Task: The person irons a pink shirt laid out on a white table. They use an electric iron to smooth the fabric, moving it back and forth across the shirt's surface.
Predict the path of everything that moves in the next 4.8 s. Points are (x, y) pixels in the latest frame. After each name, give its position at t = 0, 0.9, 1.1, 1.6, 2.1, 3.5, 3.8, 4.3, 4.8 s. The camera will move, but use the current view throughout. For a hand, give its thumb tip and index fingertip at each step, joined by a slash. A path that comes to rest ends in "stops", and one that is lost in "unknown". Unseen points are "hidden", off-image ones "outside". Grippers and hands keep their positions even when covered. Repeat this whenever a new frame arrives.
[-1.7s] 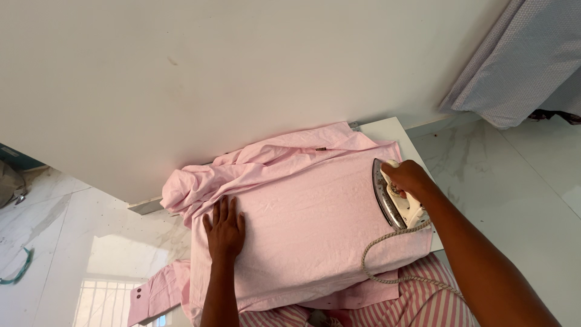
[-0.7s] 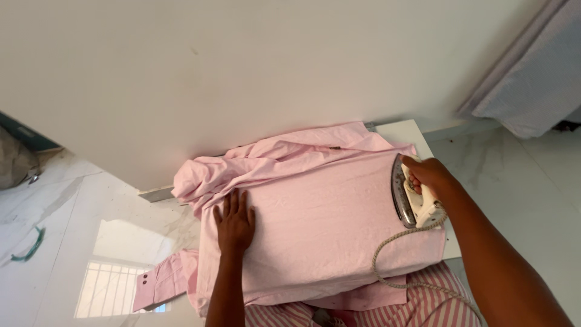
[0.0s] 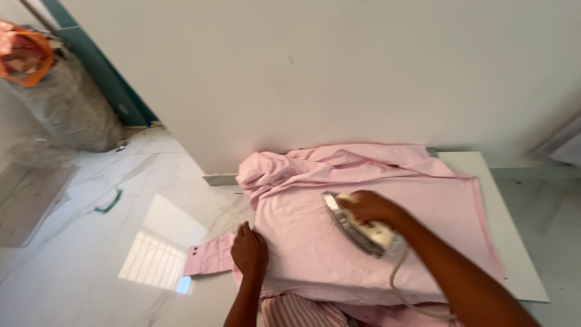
cream electric iron: (360, 226) (301, 220) (309, 214) (337, 216) (362, 224) (393, 223) (405, 224) (422, 225) (443, 227)
left hand: (253, 231)/(246, 222) (248, 235)/(253, 246) (248, 235)/(253, 246) (248, 235)/(252, 246) (259, 235)/(256, 223) (305, 216)/(300, 198) stops
right hand: (339, 203)/(350, 210) (276, 203)/(295, 203) (286, 197)/(300, 197) (316, 194)/(335, 198) (339, 200)/(359, 205) (370, 198)/(391, 206) (383, 196)/(403, 206) (400, 197)/(418, 208) (421, 197)/(442, 211)

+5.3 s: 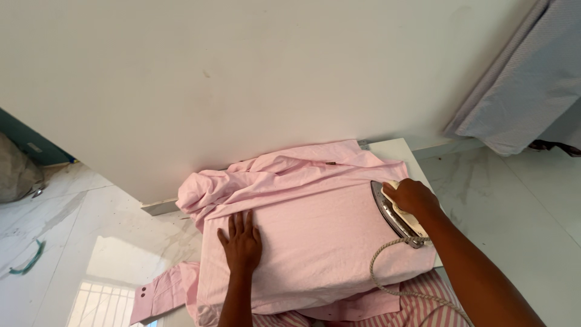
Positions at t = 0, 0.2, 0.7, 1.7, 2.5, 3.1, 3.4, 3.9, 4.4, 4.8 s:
cream electric iron: (400, 213) (413, 214) (443, 220) (439, 210) stops
pink shirt: (306, 233) (306, 233) (306, 233) (297, 234) (297, 227) (296, 231) (299, 232) (292, 227) (293, 220) (297, 222)
left hand: (255, 228)/(248, 211) (256, 227)/(248, 210) (257, 227)/(249, 210) (214, 232)/(213, 220) (250, 217)/(230, 196) (235, 219)/(208, 198) (210, 245)/(194, 246) (245, 202)/(238, 191) (256, 205)/(251, 192) (215, 219)/(200, 208)
right hand: (383, 185)/(402, 198) (397, 184)/(415, 197) (428, 186)/(444, 208) (333, 176)/(336, 153) (344, 162)/(351, 149) (305, 277)/(302, 244) (304, 279)/(302, 244) (325, 187)/(332, 171) (279, 211)/(279, 192) (350, 189)/(363, 172)

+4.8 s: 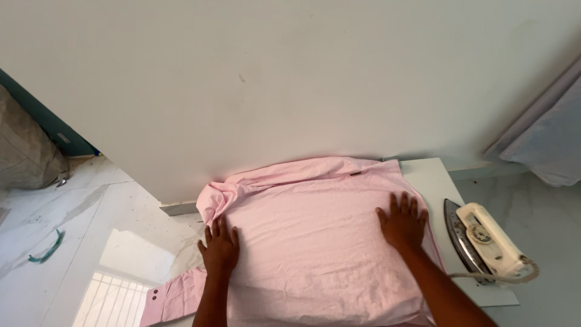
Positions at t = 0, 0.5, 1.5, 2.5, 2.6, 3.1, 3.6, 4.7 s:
cream electric iron: (481, 241) (469, 244) (287, 245) (303, 236) (308, 234) (333, 229) (357, 229) (401, 234)
left hand: (235, 230)/(220, 216) (276, 248)/(262, 231) (268, 252)/(251, 235) stops
right hand: (378, 211)/(393, 193) (451, 211)/(470, 204) (269, 222)/(282, 218) (287, 212)/(298, 211) (294, 209)/(304, 209) (318, 204)/(324, 204) (338, 203)/(351, 203) (378, 206)/(385, 206)

